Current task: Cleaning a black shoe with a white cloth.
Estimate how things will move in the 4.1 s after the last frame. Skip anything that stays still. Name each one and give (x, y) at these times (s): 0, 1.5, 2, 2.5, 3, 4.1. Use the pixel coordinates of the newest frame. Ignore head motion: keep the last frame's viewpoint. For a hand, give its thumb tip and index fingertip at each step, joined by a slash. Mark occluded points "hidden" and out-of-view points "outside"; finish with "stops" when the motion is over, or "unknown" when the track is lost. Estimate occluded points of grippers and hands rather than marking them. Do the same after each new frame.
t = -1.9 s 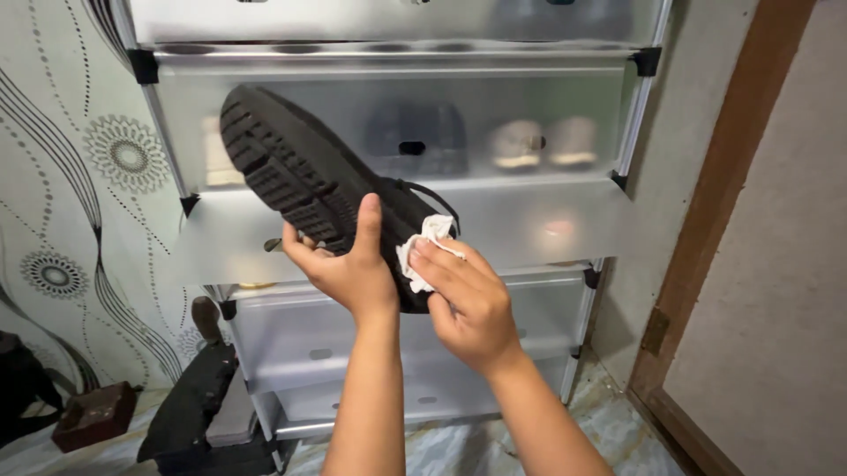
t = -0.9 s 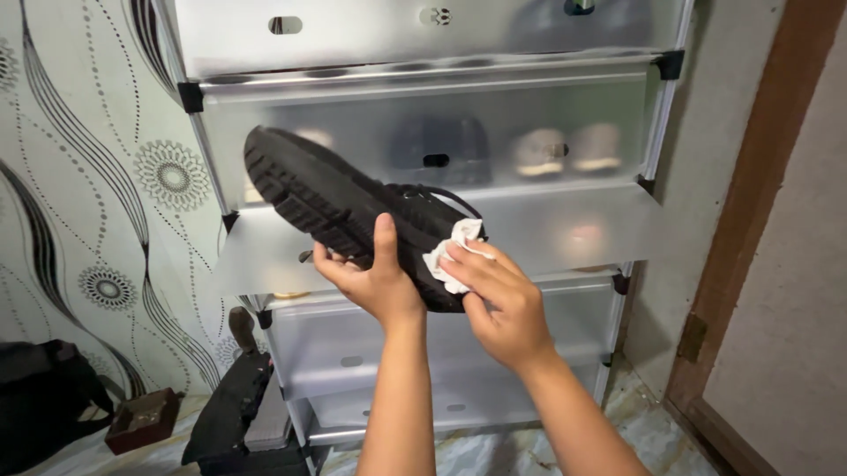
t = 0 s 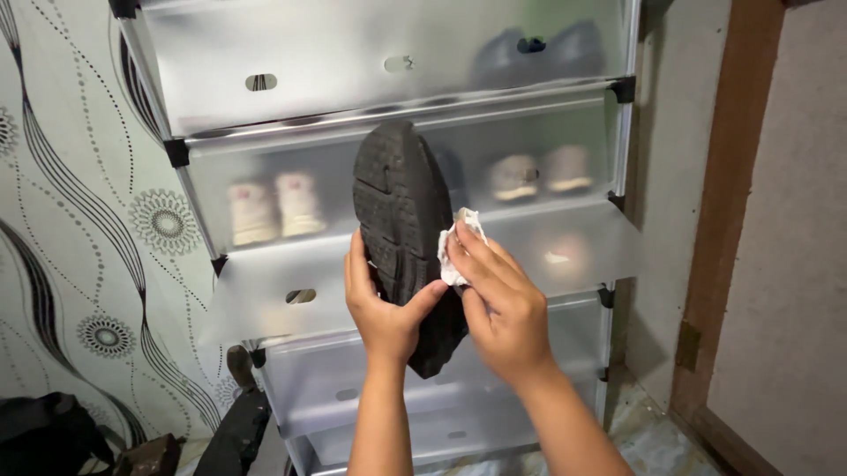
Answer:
black lace-up sneaker: (408, 238) (343, 261) (325, 265) (323, 268) (332, 247) (381, 257)
crumpled white cloth: (457, 249) (435, 305) (421, 282) (473, 276) (455, 279) (535, 235)
left hand: (444, 279)/(364, 226) (340, 265)/(313, 264) (352, 260)/(293, 284) (304, 270)/(284, 267) (342, 264)/(314, 240) (376, 277)/(366, 241)
right hand: (473, 283)/(452, 241) (458, 339)/(431, 324) (444, 318)/(410, 297) (496, 290)/(474, 262) (474, 300)/(450, 277) (542, 267)/(527, 223)

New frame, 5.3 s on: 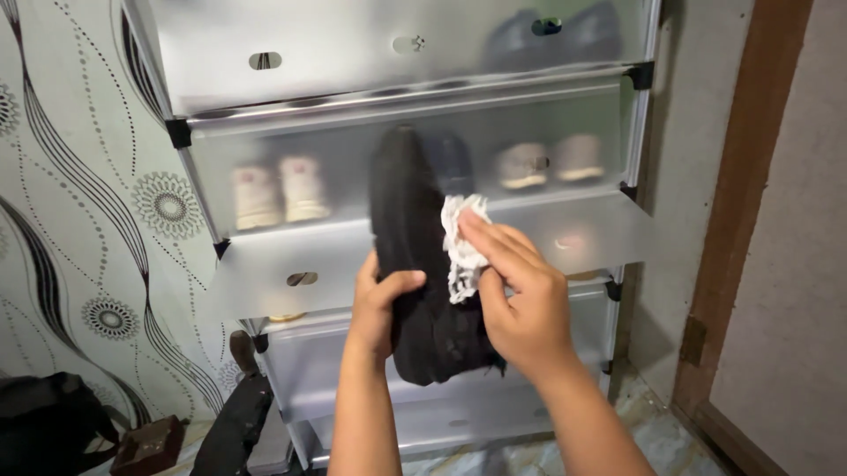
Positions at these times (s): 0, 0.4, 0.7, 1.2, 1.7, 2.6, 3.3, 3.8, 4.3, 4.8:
black lace-up sneaker: (421, 262) (465, 308) (422, 263) (455, 272) (403, 263) (441, 300) (448, 303) (372, 277) (449, 226) (450, 194)
crumpled white cloth: (463, 241) (522, 217) (451, 263) (514, 233) (442, 286) (500, 238) (509, 227) (448, 281) (532, 251) (537, 254)
left hand: (414, 275)/(412, 238) (454, 329)/(460, 248) (434, 277)/(401, 231) (465, 301)/(420, 221) (420, 287)/(361, 227) (411, 328)/(428, 265) (401, 335)/(429, 259) (320, 303)/(352, 247) (407, 255)/(400, 220) (486, 254)/(389, 201)
right hand: (494, 267)/(465, 228) (537, 256)/(525, 213) (471, 292)/(447, 267) (527, 254)/(521, 208) (463, 296)/(441, 284) (524, 263)/(494, 240) (526, 254)/(512, 210) (453, 287)/(433, 264) (512, 268)/(502, 234) (496, 252)/(525, 229)

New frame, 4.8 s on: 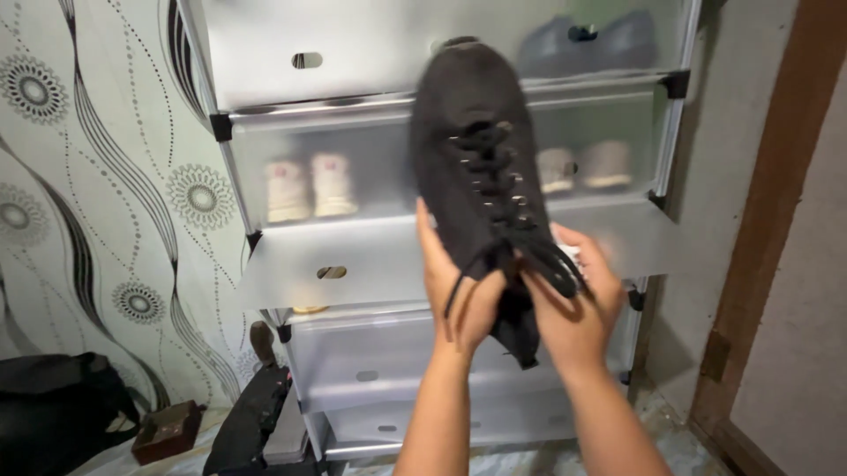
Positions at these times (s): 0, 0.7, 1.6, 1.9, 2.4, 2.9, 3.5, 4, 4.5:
black lace-up sneaker: (483, 192) (416, 227) (458, 249) (453, 244) (455, 296) (402, 319) (428, 336) (434, 327) (435, 331)
crumpled white cloth: (569, 257) (507, 256) (494, 258) (476, 273) (546, 240) (447, 280) (462, 277) (530, 243) (459, 280)
left hand: (517, 254)/(420, 197) (407, 242)/(407, 226) (423, 249)/(451, 247) (420, 246)/(444, 243) (398, 279)/(416, 287) (368, 297)/(385, 283) (388, 310)/(414, 307) (397, 328)/(423, 326) (412, 305)/(436, 306)
right hand: (527, 252)/(558, 230) (514, 255)/(511, 237) (488, 281)/(486, 261) (476, 292)/(476, 276) (544, 254)/(543, 237) (445, 321)/(439, 303) (461, 310)/(454, 297) (528, 267)/(528, 252) (456, 312)/(460, 305)

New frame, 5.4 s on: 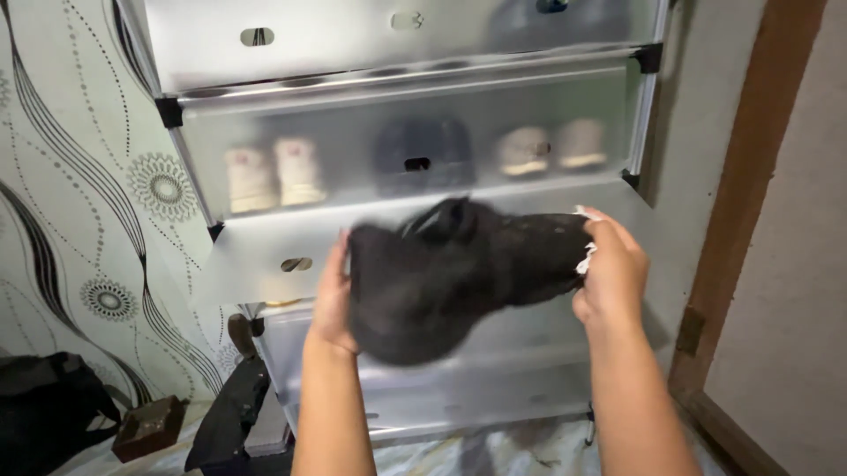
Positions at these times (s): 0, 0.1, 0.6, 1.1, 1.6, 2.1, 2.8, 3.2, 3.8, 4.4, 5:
black lace-up sneaker: (457, 271) (471, 236) (483, 242) (470, 219) (448, 215) (431, 215) (429, 199) (447, 204) (465, 208) (449, 195) (460, 199)
crumpled white cloth: (585, 251) (589, 251) (642, 219) (473, 235) (541, 225) (557, 215) (435, 256) (478, 246) (506, 242) (422, 279) (531, 241)
left hand: (349, 252)/(394, 245) (333, 242)/(390, 226) (430, 266)/(421, 234) (428, 237)/(419, 225) (396, 233)/(388, 222) (373, 234)/(369, 221) (374, 222)/(369, 210) (403, 226)/(392, 214) (408, 227)/(402, 217) (391, 222)/(389, 212) (403, 221)/(398, 210)
right hand: (590, 223)/(578, 207) (605, 221)/(592, 210) (631, 228)/(667, 202) (482, 268)/(470, 230) (531, 249)/(531, 213) (551, 241)/(539, 208) (443, 286)/(421, 256) (480, 270)/(461, 242) (502, 263)/(485, 248) (445, 305)/(422, 282) (561, 244)/(548, 219)

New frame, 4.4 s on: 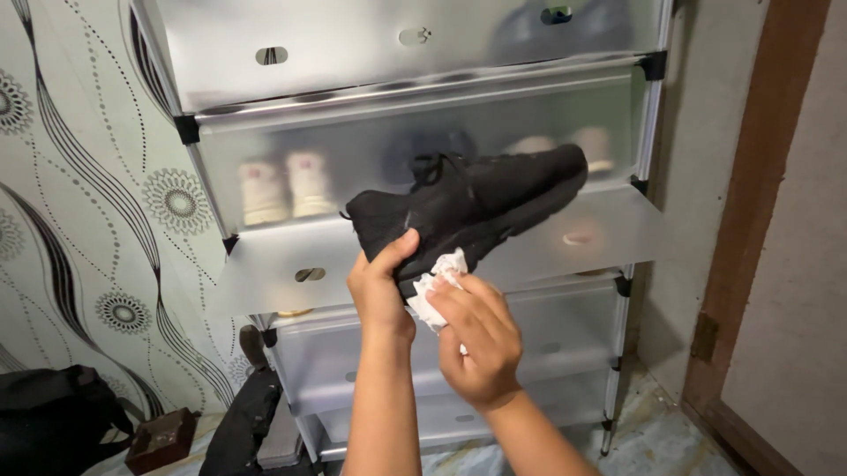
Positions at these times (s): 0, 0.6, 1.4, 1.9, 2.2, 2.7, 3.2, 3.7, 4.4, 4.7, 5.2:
black lace-up sneaker: (461, 209) (470, 212) (442, 213) (452, 214) (467, 217) (477, 215) (467, 211) (463, 207) (465, 210) (462, 212) (455, 223)
crumpled white cloth: (437, 288) (541, 251) (540, 233) (527, 284) (503, 310) (507, 257) (526, 242) (504, 232) (503, 250) (537, 233) (475, 269)
left hand: (406, 236)/(403, 227) (417, 234)/(412, 224) (394, 232)/(387, 223) (400, 234)/(393, 223) (417, 235)/(410, 228) (429, 234)/(423, 226) (420, 230)/(412, 221) (423, 229)/(411, 219) (419, 232)/(410, 221) (414, 231)/(406, 222) (411, 238)/(404, 232)
right hand: (459, 314)/(437, 291) (570, 253)/(556, 229) (554, 241)/(548, 214) (530, 268)/(533, 243) (505, 291)/(494, 282) (524, 247)/(520, 233) (525, 247)/(534, 232) (480, 255)/(498, 223) (498, 254)/(502, 241) (539, 236)/(540, 207) (478, 277)/(470, 247)

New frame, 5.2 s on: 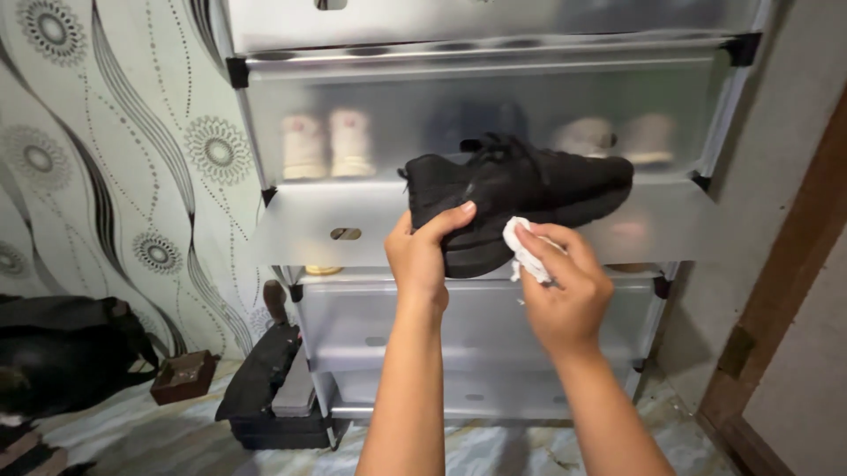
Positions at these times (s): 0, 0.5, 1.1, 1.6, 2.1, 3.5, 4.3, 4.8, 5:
black lace-up sneaker: (510, 198) (521, 197) (525, 192) (510, 188) (499, 189) (532, 203) (590, 164) (529, 153) (550, 141)
crumpled white cloth: (524, 249) (530, 253) (543, 243) (511, 247) (613, 212) (675, 223) (654, 201) (656, 198) (678, 188)
left hand: (462, 208)/(454, 201) (472, 207)/(464, 201) (466, 203)/(461, 197) (452, 199)/(447, 195) (434, 201)/(428, 188) (443, 287)/(446, 190) (528, 246)/(522, 159) (486, 214)/(515, 173) (521, 215)/(550, 188)
right hand: (525, 258)/(524, 225) (529, 261)/(531, 231) (542, 256)/(542, 222) (511, 269)/(502, 229) (608, 217)/(615, 189) (688, 205)/(694, 186) (647, 202)/(667, 176) (656, 194)/(675, 171) (675, 181)/(687, 165)

